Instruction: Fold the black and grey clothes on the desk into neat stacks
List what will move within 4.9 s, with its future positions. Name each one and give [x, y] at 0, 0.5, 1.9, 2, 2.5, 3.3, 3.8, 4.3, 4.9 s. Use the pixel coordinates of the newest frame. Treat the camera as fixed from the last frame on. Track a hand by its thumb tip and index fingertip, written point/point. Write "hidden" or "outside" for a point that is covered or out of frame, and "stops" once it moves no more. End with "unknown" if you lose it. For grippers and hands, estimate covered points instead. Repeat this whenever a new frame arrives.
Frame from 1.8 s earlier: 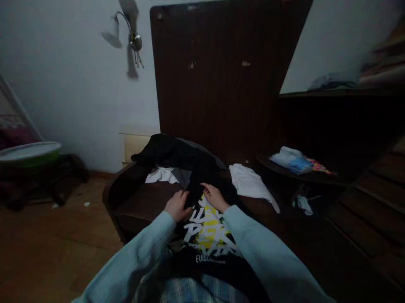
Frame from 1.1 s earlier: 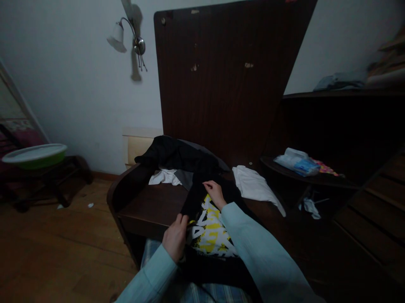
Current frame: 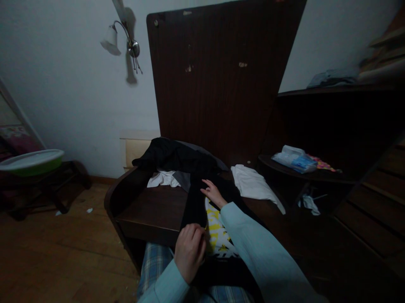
black printed T-shirt: [214, 229] [216, 229] [211, 231] [211, 231] [220, 229] [226, 234] [217, 232] stops
left hand: [201, 237]/[206, 235] [210, 242]/[209, 225] [203, 206]/[198, 195] [203, 205]/[198, 194] [203, 205]/[200, 194] [211, 214]/[216, 209] [214, 196]/[215, 186] [209, 191]/[211, 185] [203, 194]/[208, 182]
right hand: [201, 190]/[200, 180] [200, 192]/[200, 180] [192, 183]/[190, 183] [191, 181]/[188, 181] [214, 177]/[211, 175] [236, 200]/[237, 199] [214, 211]/[211, 204] [255, 243]/[246, 234] [217, 217]/[212, 205]

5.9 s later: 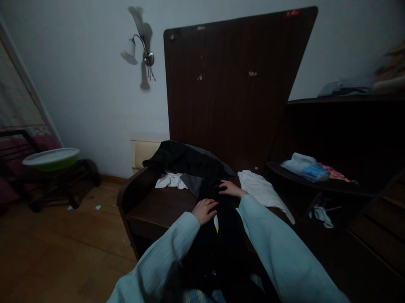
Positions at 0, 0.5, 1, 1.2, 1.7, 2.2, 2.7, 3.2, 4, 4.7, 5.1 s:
black printed T-shirt: [220, 236] [220, 238] [220, 238] [220, 239] [219, 235] [220, 239] [217, 236] [217, 237] [216, 208] [219, 209] [219, 210]
left hand: [216, 212]/[218, 204] [215, 214]/[219, 202] [217, 212]/[219, 207] [218, 212]/[218, 207] [218, 214]/[218, 207] [218, 213]/[218, 206] [196, 196]/[194, 198] [202, 197]/[201, 200] [209, 186]/[207, 181] [217, 226]/[215, 213] [203, 245]/[210, 228]
right hand: [220, 194]/[218, 190] [218, 190]/[222, 188] [214, 190]/[215, 190] [216, 187]/[217, 188] [220, 185]/[221, 185] [211, 195]/[209, 193] [225, 197]/[228, 199] [220, 198]/[220, 195] [218, 189]/[218, 182] [220, 200]/[220, 193] [221, 200]/[220, 194]

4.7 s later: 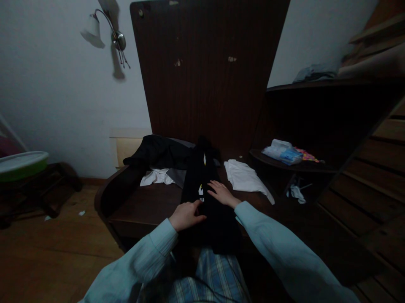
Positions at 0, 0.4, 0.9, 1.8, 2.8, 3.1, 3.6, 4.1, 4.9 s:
left hand: [204, 217]/[202, 205] [191, 237]/[197, 220] [205, 256]/[203, 233] [193, 249]/[200, 239] [209, 229]/[212, 225] [212, 228]/[211, 225] [213, 229]/[214, 219] [210, 223]/[215, 224] [222, 219]/[223, 220]
right hand: [208, 191]/[207, 185] [208, 192]/[207, 185] [206, 184]/[203, 184] [201, 183]/[203, 182] [208, 181]/[206, 181] [205, 172]/[208, 180] [211, 164]/[212, 167] [207, 163]/[207, 170] [224, 250]/[227, 221]

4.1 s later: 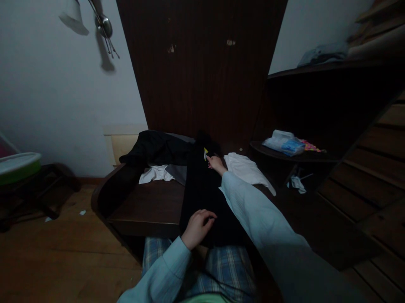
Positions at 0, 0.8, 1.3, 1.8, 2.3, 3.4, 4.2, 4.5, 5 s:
black printed T-shirt: [206, 195] [207, 189] [208, 193] [207, 194] [206, 196] [211, 211] [211, 186] [211, 187] [210, 182]
left hand: [213, 218]/[218, 218] [226, 214]/[226, 215] [217, 223]/[219, 224] [185, 230]/[185, 235] [189, 231]/[186, 234] [193, 246]/[192, 251] [190, 184]/[187, 183] [197, 187]/[193, 182] [191, 175]/[190, 167]
right hand: [207, 157]/[207, 164] [228, 244]/[231, 215] [248, 246]/[237, 239] [245, 246]/[237, 243] [235, 247]/[227, 223] [252, 253]/[239, 253] [233, 183]/[235, 185] [231, 187]/[237, 190] [227, 174]/[232, 174]

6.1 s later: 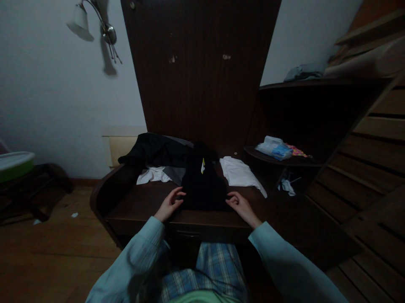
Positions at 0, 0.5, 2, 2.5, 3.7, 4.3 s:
black printed T-shirt: [204, 182] [204, 182] [204, 183] [204, 183] [205, 199] [208, 202]
left hand: [183, 201]/[183, 188] [184, 205]/[184, 193] [181, 200]/[180, 194] [185, 206]/[184, 192] [179, 213]/[187, 203] [203, 207]/[209, 200]
right hand: [227, 200]/[228, 197] [226, 199]/[228, 194] [227, 201]/[227, 197] [227, 203]/[225, 197] [230, 215]/[226, 205] [224, 213]/[219, 210]

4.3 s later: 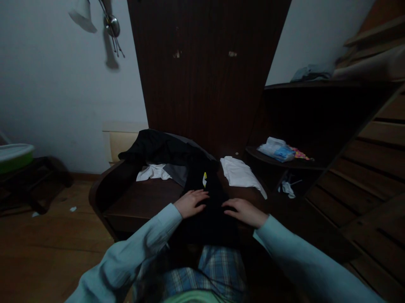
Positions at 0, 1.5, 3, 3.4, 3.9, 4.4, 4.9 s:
black printed T-shirt: [208, 202] [212, 200] [208, 196] [210, 196] [208, 198] [212, 218] [214, 211]
left hand: [203, 207]/[209, 200] [216, 211]/[220, 200] [196, 205]/[198, 196] [197, 206]/[195, 204] [190, 191]/[194, 186] [199, 219]/[197, 219] [200, 228]/[199, 215]
right hand: [224, 214]/[219, 210] [210, 158]/[208, 155] [221, 200]/[221, 193] [228, 196]/[227, 193] [231, 216]/[232, 221] [225, 230]/[219, 226] [229, 196]/[226, 193]

